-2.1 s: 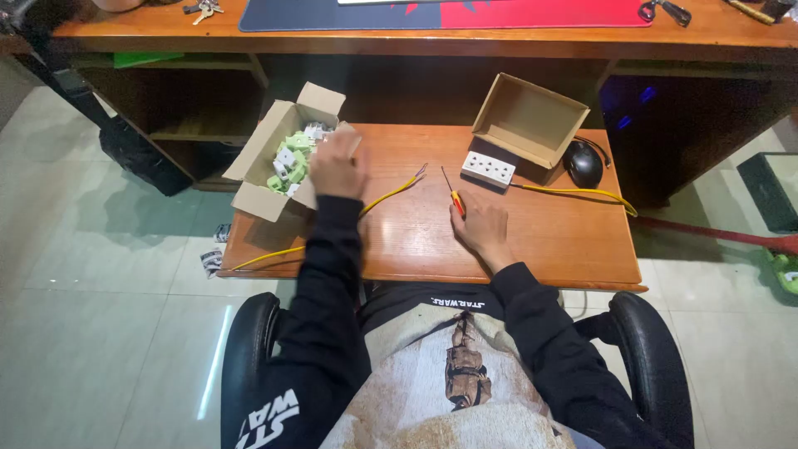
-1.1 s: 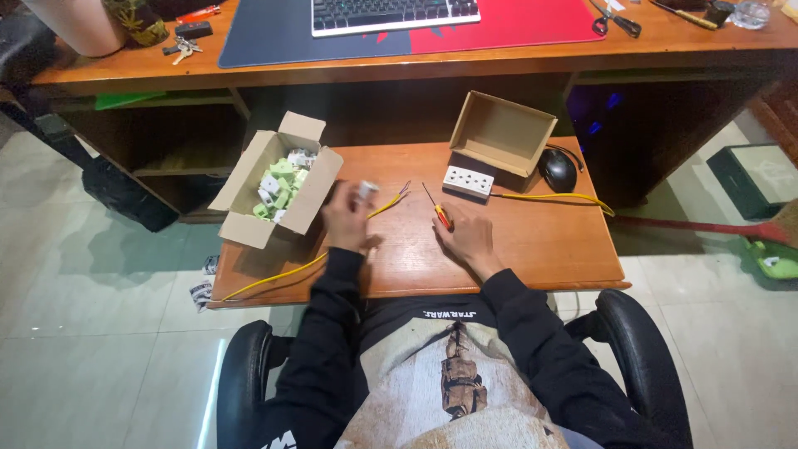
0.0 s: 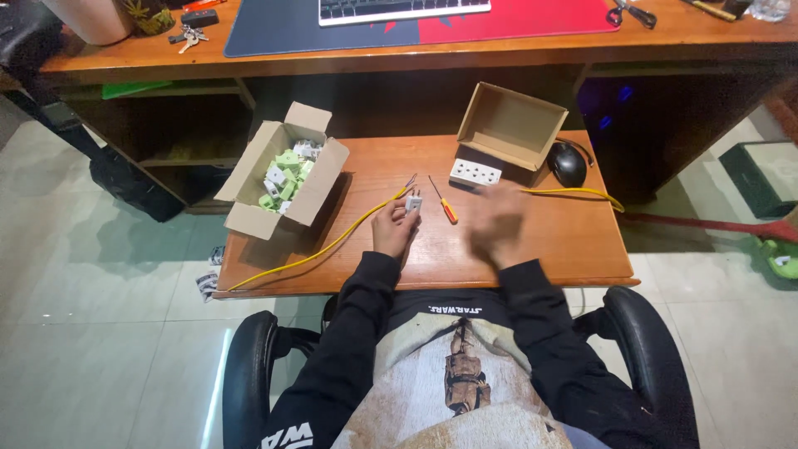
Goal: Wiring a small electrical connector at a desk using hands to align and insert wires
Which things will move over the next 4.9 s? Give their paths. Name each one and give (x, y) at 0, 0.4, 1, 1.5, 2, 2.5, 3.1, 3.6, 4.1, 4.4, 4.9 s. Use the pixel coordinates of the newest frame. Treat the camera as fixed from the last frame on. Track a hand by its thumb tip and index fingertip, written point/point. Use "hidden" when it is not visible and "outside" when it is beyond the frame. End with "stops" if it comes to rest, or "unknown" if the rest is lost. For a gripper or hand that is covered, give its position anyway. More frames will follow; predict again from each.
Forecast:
right hand: (482, 193)/(477, 181) (441, 207)/(446, 199) (456, 205)/(451, 210) (457, 207)/(450, 206) (459, 211)/(458, 195) (454, 214)/(459, 195) (452, 214)/(460, 190) (456, 211)/(457, 190) (459, 208)/(451, 207) (454, 216)/(453, 194) (461, 213)/(455, 193)

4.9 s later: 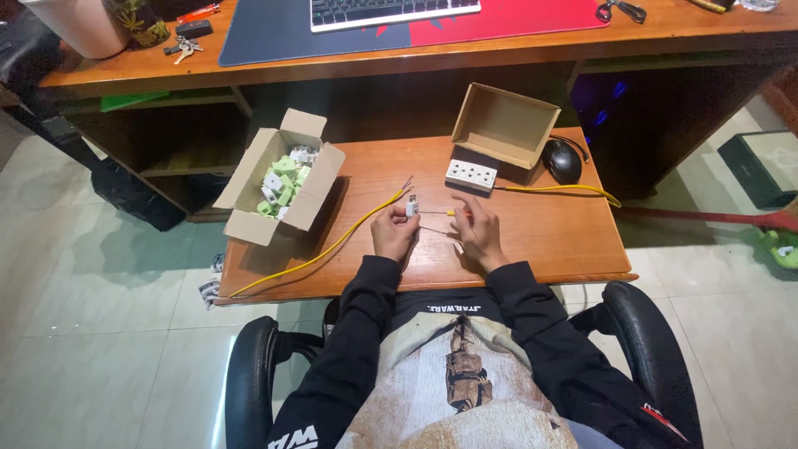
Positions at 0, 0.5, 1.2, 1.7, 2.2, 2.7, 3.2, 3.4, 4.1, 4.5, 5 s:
left hand: (418, 216)/(407, 211) (418, 216)/(408, 211) (420, 216)/(409, 211) (420, 216)/(409, 210) (421, 217)/(409, 211) (422, 215)/(409, 210) (424, 213)/(410, 207) (424, 209)/(410, 202) (420, 210)/(413, 203) (416, 205)/(409, 191) (414, 212)/(409, 194)
right hand: (457, 213)/(450, 193) (458, 212)/(450, 198) (455, 214)/(462, 183) (452, 218)/(457, 185) (456, 211)/(454, 190) (460, 205)/(450, 195) (456, 203)/(447, 198) (452, 212)/(448, 193) (449, 218)/(452, 208) (554, 157)/(567, 136) (539, 171)/(551, 142)

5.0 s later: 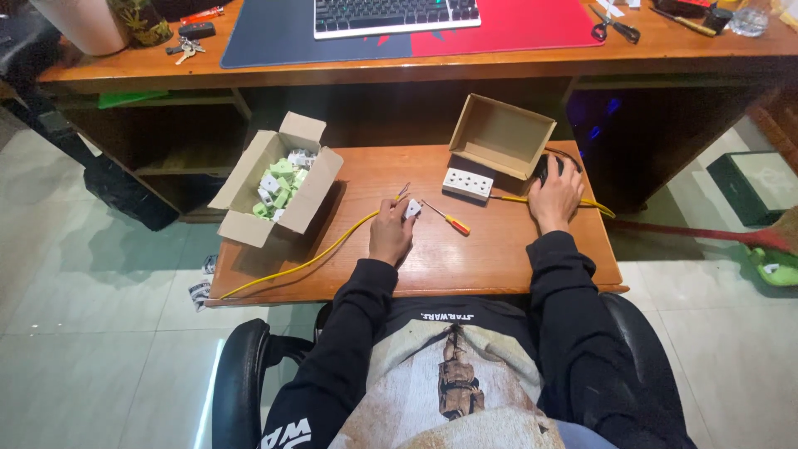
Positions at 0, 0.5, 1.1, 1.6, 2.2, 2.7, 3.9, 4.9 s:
left hand: (414, 219)/(409, 200) (413, 212)/(409, 197) (405, 208)/(403, 202) (432, 223)/(432, 217) (435, 232)/(433, 230) (434, 230)/(432, 228) (432, 227)/(429, 226) (432, 224)/(426, 227)

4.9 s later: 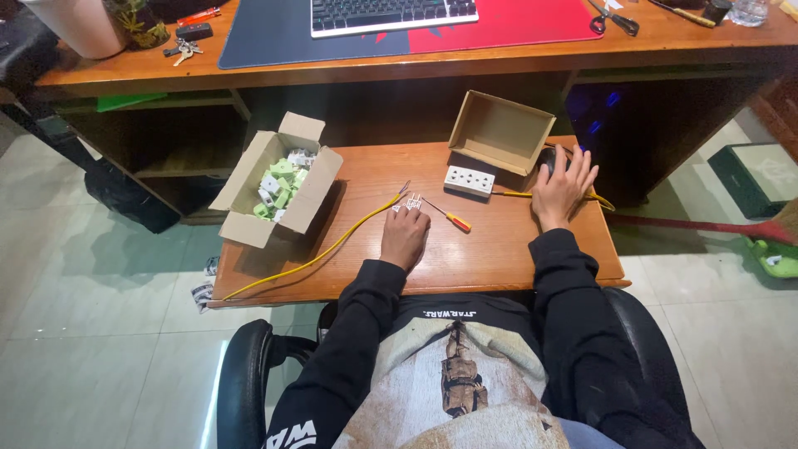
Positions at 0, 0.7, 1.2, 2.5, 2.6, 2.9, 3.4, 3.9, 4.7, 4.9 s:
left hand: (431, 222)/(425, 225) (432, 224)/(428, 220) (408, 215)/(402, 207) (423, 211)/(422, 207) (423, 211)/(423, 209) (422, 211)/(422, 207) (422, 209)/(422, 206) (424, 211)/(423, 210) (424, 206)/(425, 196) (424, 206)/(425, 200)
right hand: (543, 166)/(559, 144) (443, 229)/(441, 212) (460, 210)/(457, 190) (531, 183)/(546, 155) (536, 181)/(547, 153) stops

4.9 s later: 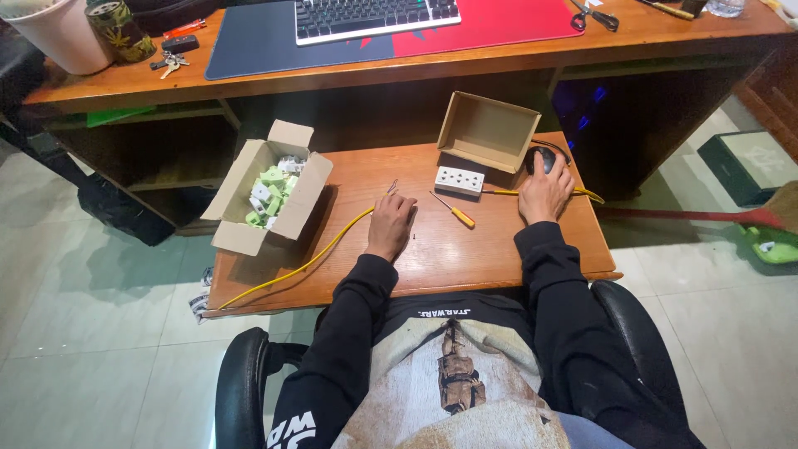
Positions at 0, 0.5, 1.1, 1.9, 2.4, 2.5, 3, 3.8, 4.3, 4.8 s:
left hand: (417, 208)/(417, 201) (422, 217)/(421, 204) (423, 222)/(426, 213) (420, 220)/(425, 216) (421, 219)/(423, 208) (420, 220)/(420, 212) (418, 220)/(422, 210) (419, 219)/(426, 212) (412, 208)/(411, 200) (414, 210)/(409, 201)
right hand: (531, 176)/(537, 152) (532, 176)/(538, 152) (530, 175)/(537, 151) (524, 172)/(532, 152) (532, 176)/(536, 152) (531, 177)/(536, 153) (532, 176)/(540, 145) (456, 211)/(464, 204) (449, 214)/(446, 213) (454, 213)/(450, 213)

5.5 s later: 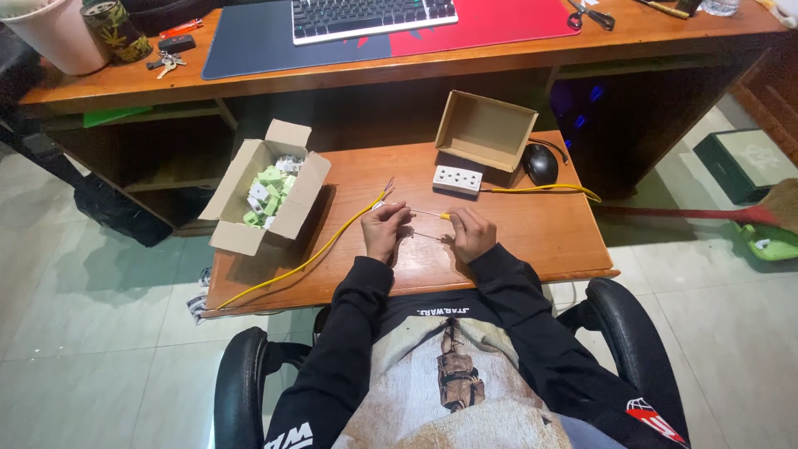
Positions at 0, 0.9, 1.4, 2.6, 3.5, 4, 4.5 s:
left hand: (410, 208)/(404, 200) (412, 207)/(405, 198) (422, 217)/(414, 207) (421, 217)/(414, 208) (416, 207)/(419, 202) (420, 220)/(414, 217) (425, 217)/(415, 209)
right hand: (450, 212)/(446, 213) (449, 217)/(443, 203) (459, 211)/(456, 189) (453, 215)/(446, 199) (462, 205)/(454, 202) stops

